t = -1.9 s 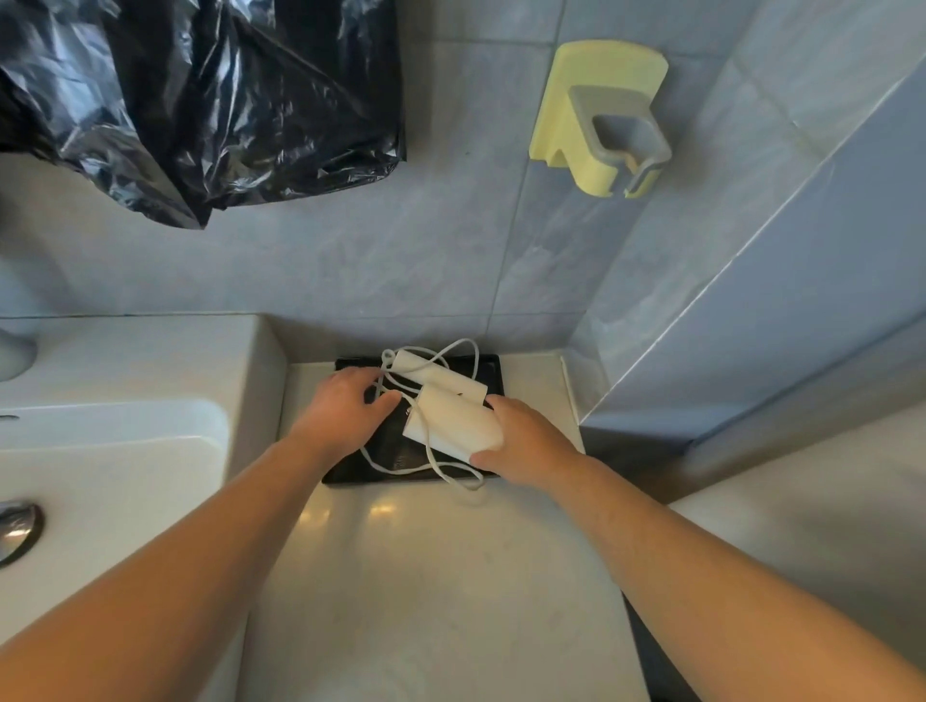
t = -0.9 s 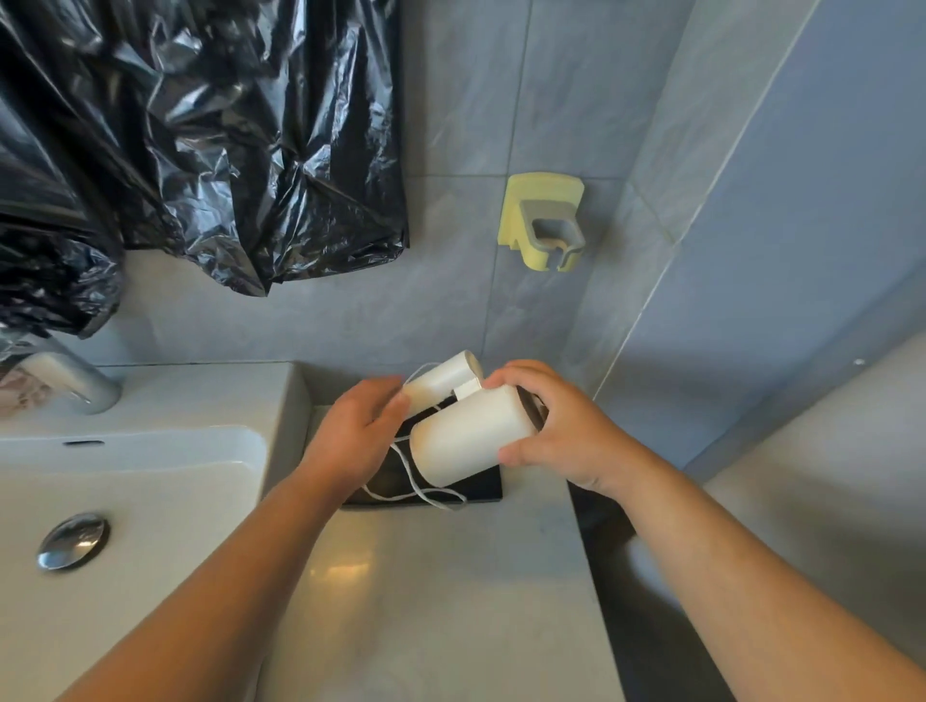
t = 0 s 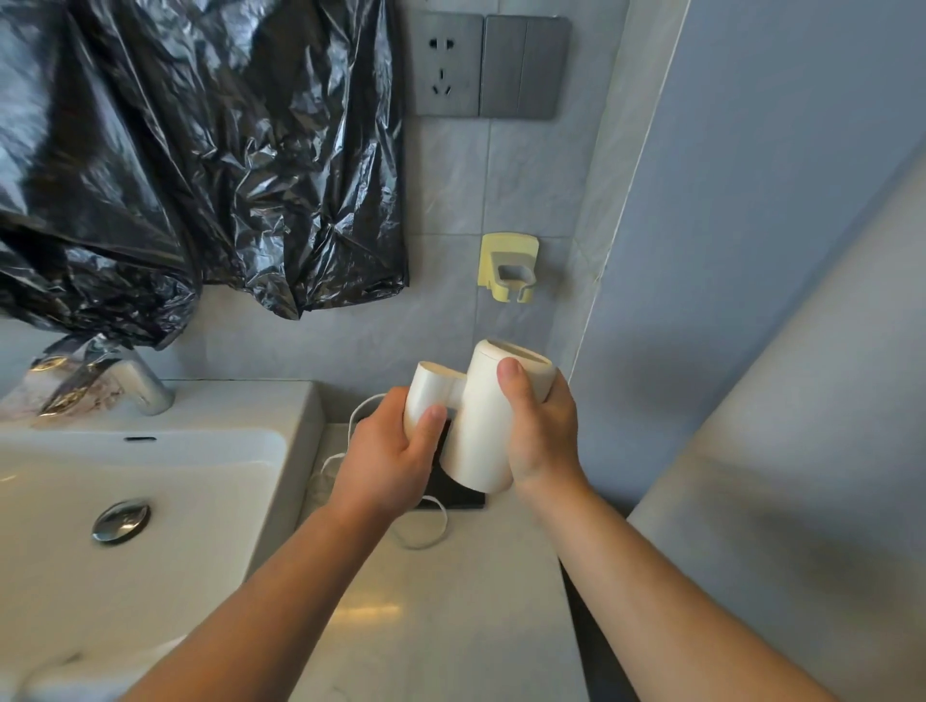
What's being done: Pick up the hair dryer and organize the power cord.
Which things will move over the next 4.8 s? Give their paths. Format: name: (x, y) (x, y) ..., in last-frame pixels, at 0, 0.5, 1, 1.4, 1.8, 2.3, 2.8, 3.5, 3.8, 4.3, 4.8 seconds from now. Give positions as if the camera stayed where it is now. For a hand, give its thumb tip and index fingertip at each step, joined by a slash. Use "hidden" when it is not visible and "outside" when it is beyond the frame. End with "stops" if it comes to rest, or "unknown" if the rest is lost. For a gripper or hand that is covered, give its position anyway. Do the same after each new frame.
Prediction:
white hair dryer with power cord: (475, 411) (489, 396) (484, 402) (469, 346) (427, 365) (304, 289) (202, 334) (156, 329) (165, 322) (216, 305) (258, 326)
left hand: (436, 403)/(428, 419) (440, 404)/(428, 423) (446, 444)/(424, 456) (436, 398)/(425, 368) (412, 349)/(399, 290) (235, 257)/(257, 255) (187, 331)/(216, 349) (164, 340)/(247, 365) (157, 331)/(237, 358) (197, 319)/(256, 414) (159, 352)/(170, 236)
right hand: (501, 366)/(504, 365) (491, 391)/(519, 347) (489, 434)/(497, 338) (521, 370)/(506, 325) (484, 328)/(482, 279) (405, 413)/(407, 376) (238, 277)/(240, 249) (203, 320)/(199, 346) (233, 319)/(263, 344) (270, 286)/(286, 311) (272, 281)/(311, 298)

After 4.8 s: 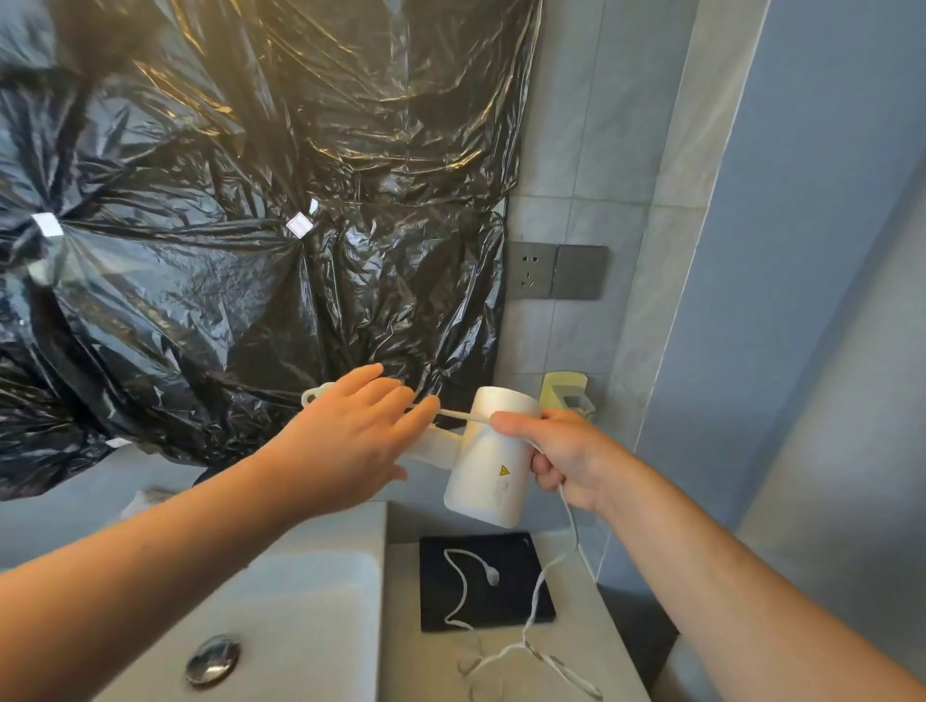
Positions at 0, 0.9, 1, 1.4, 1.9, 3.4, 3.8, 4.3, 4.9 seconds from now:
white hair dryer with power cord: (475, 453) (481, 449) (482, 449) (480, 429) (429, 375) (492, 369) (508, 378) (484, 385) (454, 402)
left hand: (393, 475)/(423, 395) (435, 473)/(436, 417) (434, 474)/(437, 420) (437, 461)/(425, 416) (415, 402)/(388, 397) (473, 372)/(527, 419) (487, 383)/(555, 433) (517, 461)/(450, 405) (454, 439)/(456, 470)
right hand: (487, 423)/(502, 432) (493, 415)/(510, 424) (496, 416)/(509, 423) (493, 397)/(502, 405) (493, 375)/(496, 386) (513, 391)/(494, 388) (528, 396)/(505, 401) (489, 412)/(492, 398) (483, 426)/(483, 412)

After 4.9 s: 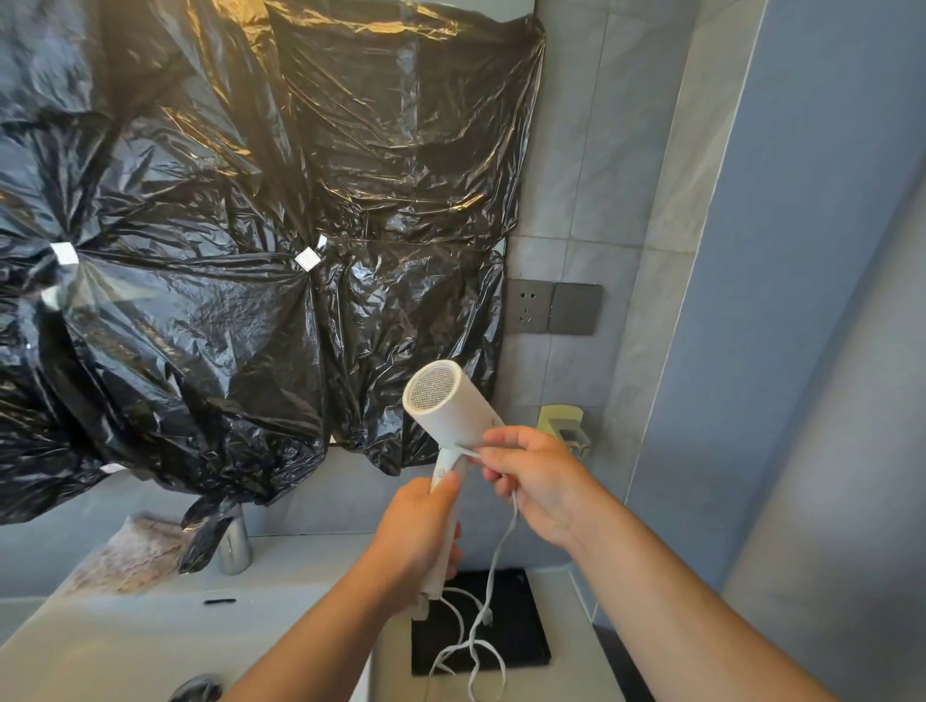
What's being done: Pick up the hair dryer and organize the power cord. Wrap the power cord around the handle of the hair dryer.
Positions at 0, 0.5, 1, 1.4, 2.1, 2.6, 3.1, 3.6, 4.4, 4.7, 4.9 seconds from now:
white hair dryer with power cord: (453, 436) (453, 438) (458, 433) (478, 440) (477, 468) (472, 472) (459, 446) (461, 417) (423, 404) (440, 412) (444, 417)
left hand: (452, 473)/(453, 504) (444, 466)/(476, 506) (447, 461)/(487, 498) (458, 467)/(508, 517) (473, 513)/(471, 387) (470, 507)/(465, 401) (466, 457)/(449, 399) (469, 416)/(444, 403) (444, 411)/(390, 375) (452, 427)/(416, 377) (467, 457)/(424, 366)
right hand: (481, 460)/(482, 446) (477, 455)/(479, 449) (477, 446)/(488, 478) (496, 453)/(479, 464) (482, 483)/(484, 484) (479, 482)/(477, 480) (487, 453)/(478, 450) (478, 441)/(472, 433) (462, 440)/(472, 468) (472, 420)/(473, 447) (480, 415)/(467, 437)

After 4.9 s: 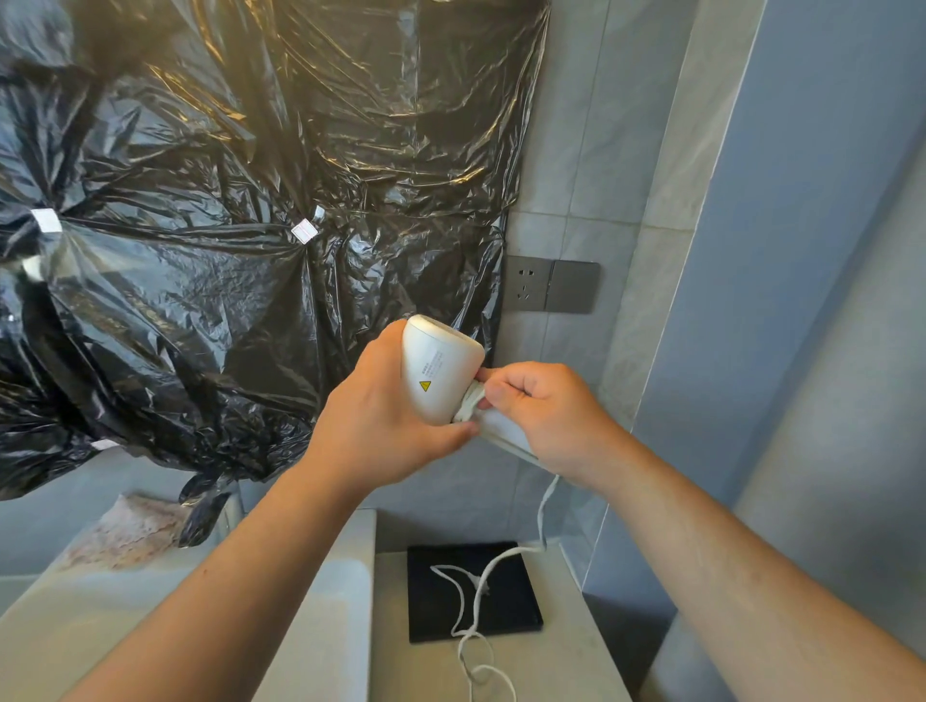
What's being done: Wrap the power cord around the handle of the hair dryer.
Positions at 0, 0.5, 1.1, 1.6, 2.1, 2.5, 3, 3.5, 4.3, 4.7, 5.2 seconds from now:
white hair dryer with power cord: (453, 386) (460, 387) (456, 372) (447, 364) (436, 348) (423, 337) (422, 350) (432, 356) (462, 367) (466, 370) (454, 374)
left hand: (477, 426)/(432, 337) (476, 423)/(439, 344) (462, 406)/(437, 301) (451, 377)/(430, 312) (447, 347)/(404, 322) (447, 347)/(380, 297) (447, 368)/(390, 311) (465, 368)/(393, 319) (494, 410)/(408, 287) (491, 410)/(428, 293) (462, 421)/(428, 273)
right hand: (487, 385)/(475, 406) (494, 382)/(481, 391) (487, 371)/(486, 376) (499, 383)/(478, 351) (467, 388)/(448, 376) (450, 395)/(454, 433) (478, 385)/(460, 384) (483, 393)/(467, 403) (501, 374)/(484, 372) (498, 380)/(494, 379) (496, 388)/(495, 375)

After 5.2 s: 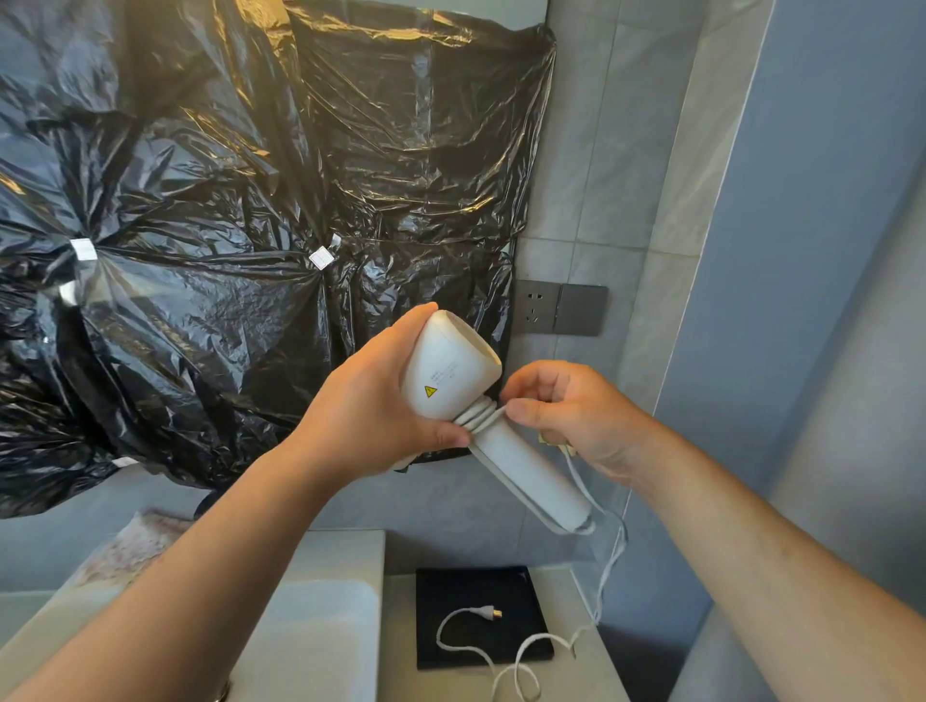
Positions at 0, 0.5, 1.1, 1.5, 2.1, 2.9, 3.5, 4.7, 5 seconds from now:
white hair dryer with power cord: (463, 398) (462, 395) (456, 380) (449, 377) (454, 397) (494, 535) outside outside outside
left hand: (471, 444)/(439, 301) (469, 412)/(446, 339) (473, 383)/(421, 338) (479, 391)/(417, 334) (475, 408)/(419, 357) (520, 547)/(453, 511) outside/(445, 695) outside outside
right hand: (504, 411)/(503, 399) (505, 389)/(494, 384) (495, 412)/(473, 398) (475, 427)/(492, 469) (494, 422)/(501, 449) (545, 569)/(535, 583) outside outside outside

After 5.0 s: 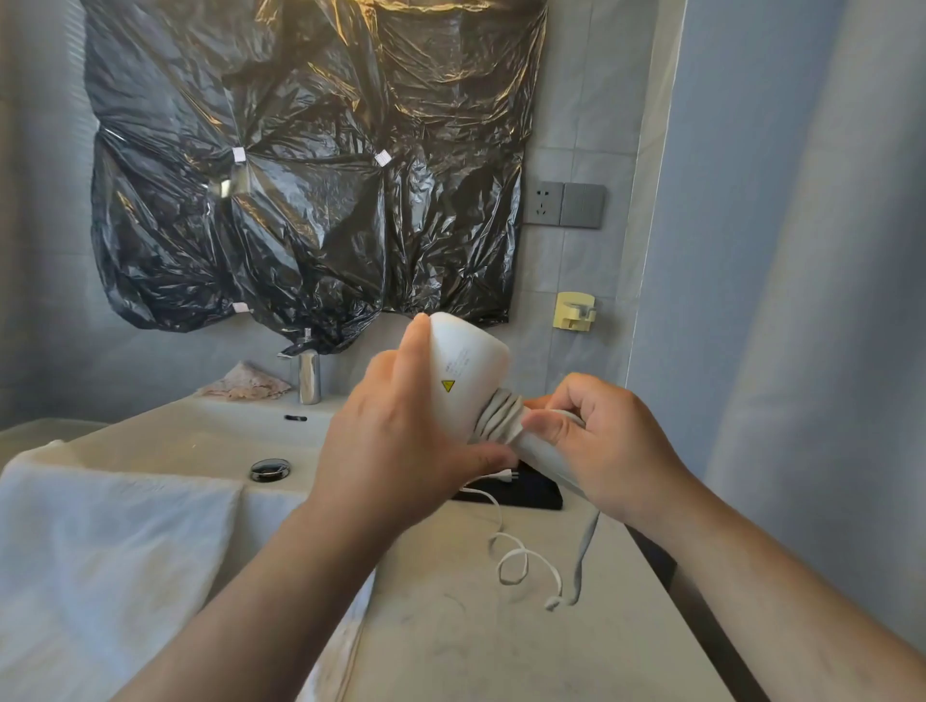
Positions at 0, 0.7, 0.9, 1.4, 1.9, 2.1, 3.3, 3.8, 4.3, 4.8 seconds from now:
white hair dryer with power cord: (477, 401) (489, 417) (481, 418) (492, 439) (452, 435) (451, 436) (460, 439) (470, 442) (458, 437) (469, 451)
left hand: (518, 467)/(427, 310) (521, 481)/(452, 347) (511, 468)/(443, 356) (510, 492)/(455, 380) (471, 483)/(416, 390) (472, 487)/(417, 390) (445, 421)/(472, 438) (483, 431)/(458, 444) (483, 446)/(434, 434) (482, 465)/(435, 414)
right hand: (521, 413)/(551, 430) (513, 426)/(545, 438) (525, 445)/(540, 442) (534, 448)/(549, 457) (499, 486)/(525, 483) (510, 465)/(526, 478) (491, 449)/(489, 403) (511, 453)/(502, 491) (504, 474)/(537, 501) (514, 498)/(499, 490)

